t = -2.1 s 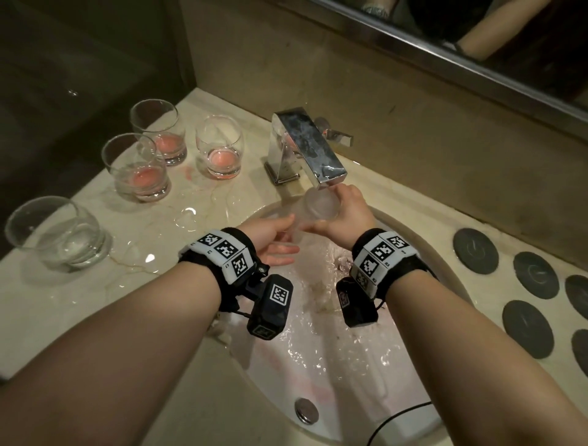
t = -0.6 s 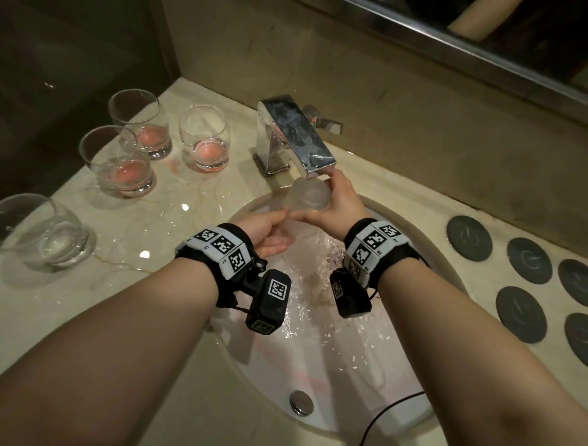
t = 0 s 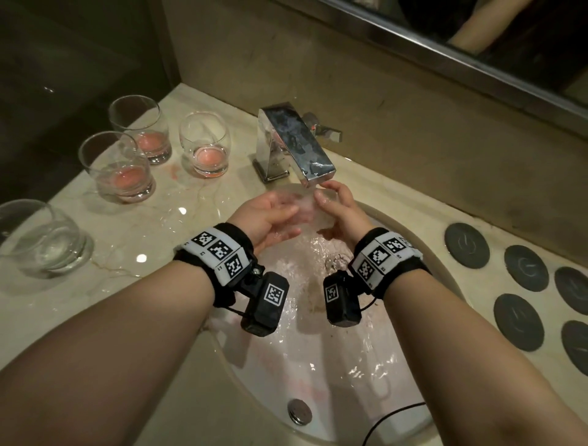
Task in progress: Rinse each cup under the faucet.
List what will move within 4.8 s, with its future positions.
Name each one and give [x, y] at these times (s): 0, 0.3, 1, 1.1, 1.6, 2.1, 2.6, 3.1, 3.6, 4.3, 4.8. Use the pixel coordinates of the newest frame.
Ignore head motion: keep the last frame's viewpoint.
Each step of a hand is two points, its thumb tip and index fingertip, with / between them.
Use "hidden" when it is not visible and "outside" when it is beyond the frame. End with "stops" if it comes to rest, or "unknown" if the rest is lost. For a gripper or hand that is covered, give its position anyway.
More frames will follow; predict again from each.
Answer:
clear glass tumbler: [301, 206] [303, 210] [312, 210] [313, 214] [312, 210] [309, 217] [319, 228] [270, 238] [121, 275] [126, 263] [126, 263]
left hand: [297, 207]/[302, 195] [302, 208]/[305, 200] [299, 203]/[302, 198] [304, 211]/[307, 206] [304, 219]/[302, 199] [302, 228]/[301, 223] [292, 219]/[301, 232] [240, 247]/[245, 250] [113, 289]/[125, 283] [94, 219]/[102, 211] [118, 189]/[111, 172]
right hand: [309, 196]/[315, 186] [325, 180]/[308, 201] [307, 224]/[317, 199] [303, 242]/[320, 203] [306, 238]/[320, 200] [306, 245]/[317, 203] [310, 235]/[329, 212] [267, 271]/[270, 211] [214, 286]/[234, 259] [277, 231]/[278, 224] [284, 216]/[285, 211]

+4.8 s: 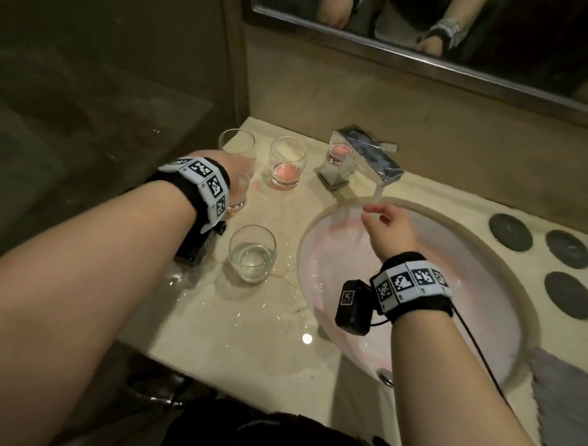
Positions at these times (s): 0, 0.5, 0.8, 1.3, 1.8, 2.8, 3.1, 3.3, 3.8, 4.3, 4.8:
clear glass tumbler: [236, 187] [233, 181] [300, 162] [388, 224] [375, 210] [382, 214] [375, 204] [373, 206] [380, 208] [374, 205] [372, 209]
left hand: [232, 200]/[224, 187] [228, 184]/[217, 175] [295, 162]/[294, 164] [362, 219]/[345, 202] [356, 207]/[348, 192] [359, 215]/[351, 206] [362, 212]/[346, 191] [367, 214]/[351, 186] [373, 209]/[368, 214] [376, 211]/[368, 203] [379, 209]/[373, 212]
right hand: [364, 211]/[362, 208] [350, 213]/[347, 209] [323, 224]/[345, 188] [372, 245]/[399, 213] [367, 232]/[386, 195] [379, 236]/[392, 196] [370, 226]/[387, 189] [369, 227]/[385, 190] [373, 222]/[392, 190] [387, 193]/[383, 202] [385, 189]/[376, 197]

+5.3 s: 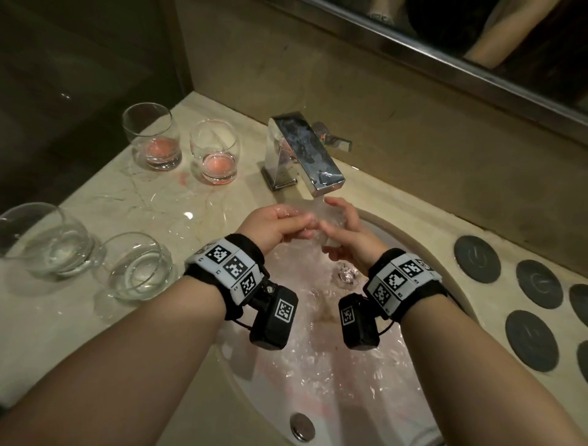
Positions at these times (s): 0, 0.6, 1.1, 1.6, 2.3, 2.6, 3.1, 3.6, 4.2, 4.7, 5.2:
left hand: [311, 217]/[313, 218] [323, 218]/[323, 213] [314, 212]/[316, 212] [309, 204]/[314, 205] [308, 221]/[310, 214] [293, 216]/[299, 222] [286, 218]/[287, 224] [291, 220]/[291, 224] [296, 227]/[300, 236] [300, 228]/[299, 236] [304, 222]/[307, 217]
right hand: [316, 218]/[319, 205] [336, 196]/[323, 213] [333, 191]/[314, 212] [323, 210]/[327, 204] [330, 193]/[312, 217] [305, 227]/[325, 198] [299, 233]/[323, 192] [298, 228]/[330, 182] [299, 230]/[328, 183] [308, 234]/[334, 181] [320, 215]/[328, 191]

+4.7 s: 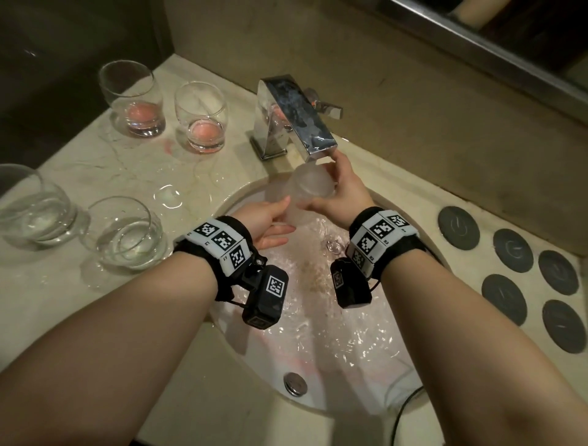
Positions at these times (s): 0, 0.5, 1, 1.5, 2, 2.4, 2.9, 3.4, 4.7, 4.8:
clear glass tumbler: [305, 187] [308, 181] [299, 186] [304, 189] [313, 194] [312, 194] [305, 192] [312, 193] [318, 210] [321, 213]
left hand: [292, 197]/[290, 206] [296, 190]/[299, 185] [292, 178]/[291, 175] [306, 189]/[308, 180] [311, 196]/[314, 187] [312, 190]/[319, 180] [294, 188]/[296, 179] [307, 211]/[310, 202] [311, 219]/[281, 171] [312, 220]/[283, 173]
right hand: [300, 202]/[325, 150] [312, 182]/[319, 160] [302, 184]/[305, 168] [325, 170]/[308, 185] [337, 162]/[303, 196] [335, 167]/[310, 189] [316, 171]/[311, 176] [303, 214]/[315, 179] [326, 241]/[328, 192] [340, 239]/[337, 192]

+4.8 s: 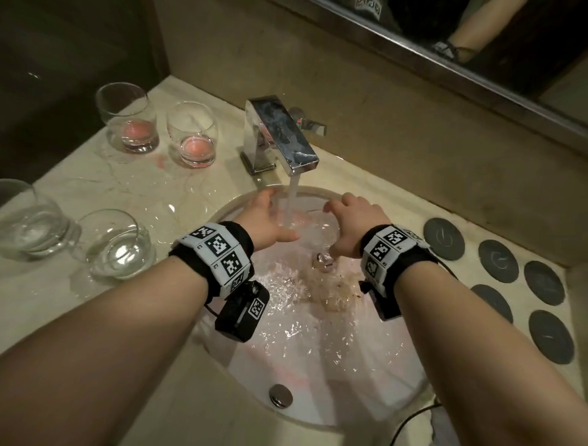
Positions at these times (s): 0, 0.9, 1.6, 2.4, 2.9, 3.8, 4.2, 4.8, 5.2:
clear glass tumbler: [308, 224] [296, 211] [284, 208] [283, 195] [295, 208] [300, 204] [86, 219] outside outside
left hand: [298, 232]/[271, 187] [293, 239]/[265, 184] [283, 227]/[261, 187] [279, 222]/[259, 179] [284, 225]/[270, 186] [285, 211]/[280, 219] outside outside outside
right hand: [326, 250]/[324, 204] [290, 240]/[308, 200] [281, 235]/[296, 195] [276, 221]/[295, 178] [293, 237]/[304, 191] [318, 226]/[286, 162] [141, 265]/[151, 152] [98, 312]/[145, 266] [127, 316]/[173, 274]

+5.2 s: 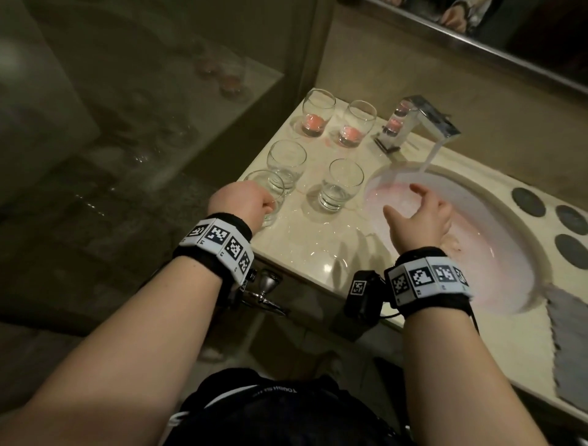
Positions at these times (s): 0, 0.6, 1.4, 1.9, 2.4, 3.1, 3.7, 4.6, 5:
clear glass tumbler: [356, 123] [356, 123] [356, 123] [375, 132] [393, 140] [416, 177] [423, 172] stops
left hand: [266, 203]/[270, 211] [284, 170]/[283, 156] [402, 104]/[391, 97] unknown
right hand: [390, 207]/[411, 185] [408, 203]/[427, 187] [482, 177]/[485, 165] [458, 177]/[459, 169] [444, 180]/[444, 171] [415, 184]/[429, 160] [426, 183]/[438, 151] [423, 181]/[436, 153] [421, 180]/[435, 150]

